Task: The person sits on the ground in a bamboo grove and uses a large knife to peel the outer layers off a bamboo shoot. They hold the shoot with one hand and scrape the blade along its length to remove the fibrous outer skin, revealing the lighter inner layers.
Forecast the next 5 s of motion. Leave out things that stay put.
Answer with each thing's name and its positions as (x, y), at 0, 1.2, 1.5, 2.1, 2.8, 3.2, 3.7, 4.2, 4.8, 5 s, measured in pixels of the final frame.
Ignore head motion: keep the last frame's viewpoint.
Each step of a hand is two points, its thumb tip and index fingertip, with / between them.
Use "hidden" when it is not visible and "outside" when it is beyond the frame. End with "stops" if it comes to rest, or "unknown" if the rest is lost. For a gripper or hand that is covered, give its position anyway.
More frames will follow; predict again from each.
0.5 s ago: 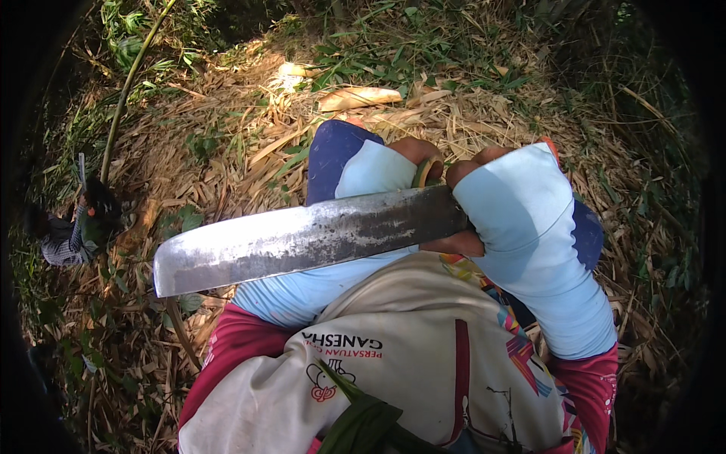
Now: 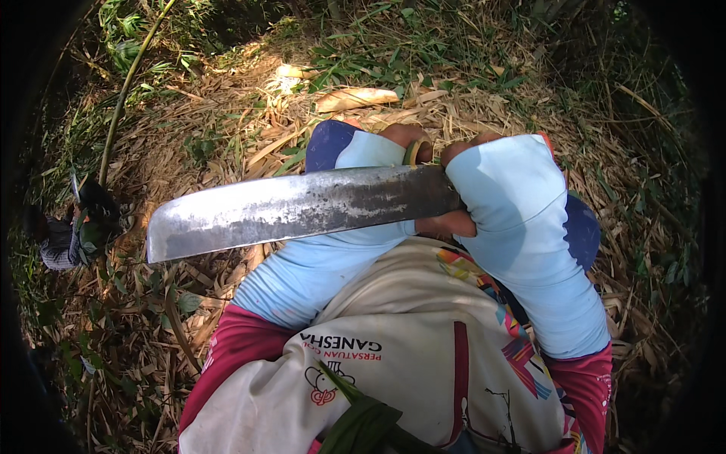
large steel knife: (323, 203) (323, 190) (327, 203) (326, 212) (319, 202) (313, 194) (514, 52) (333, 209) (358, 217) (366, 217)
short green bamboo piece: (413, 153) (407, 137) (409, 144) (411, 147) (414, 149) (412, 145) (338, 162) (382, 145) (418, 160) (431, 161)
left hand: (438, 184)/(419, 153) (467, 221)/(422, 135) (443, 174)/(420, 146) (444, 187)/(417, 143) (433, 191)/(427, 147) (438, 206)/(418, 156) (424, 199)/(364, 166) (427, 176)/(405, 140) (447, 184)/(431, 160) (452, 186)/(441, 164)
right hand: (429, 221)/(441, 174) (452, 185)/(459, 162) (440, 193)/(452, 151) (416, 221)/(443, 165) (422, 221)/(437, 159) (415, 219)/(442, 162) (523, 117)/(530, 111) (488, 189)/(486, 172) (486, 193)/(487, 181) (493, 190)/(496, 183)

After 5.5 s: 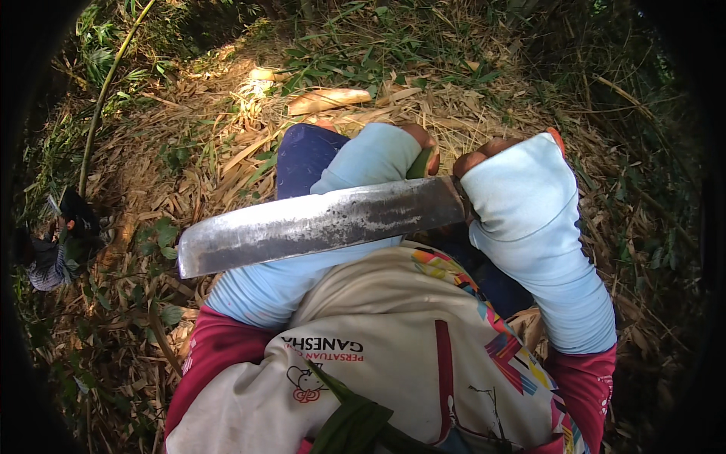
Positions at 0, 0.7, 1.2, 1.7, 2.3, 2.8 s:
large steel knife: (343, 217) (351, 202) (350, 214) (341, 205) (323, 152) (468, 33)
short green bamboo piece: (421, 165) (430, 159) (433, 166) (426, 161) (402, 125) (303, 110)
left hand: (436, 198)/(424, 170) (458, 234)/(417, 159) (462, 243)/(434, 162) (457, 226)/(410, 169) (449, 184)/(396, 135) (378, 123)/(318, 115)
right hand: (467, 196)/(472, 189) (476, 194)/(480, 187) (471, 205)/(482, 197) (464, 200)/(478, 194) (454, 178)/(469, 160) (491, 124)/(503, 120)

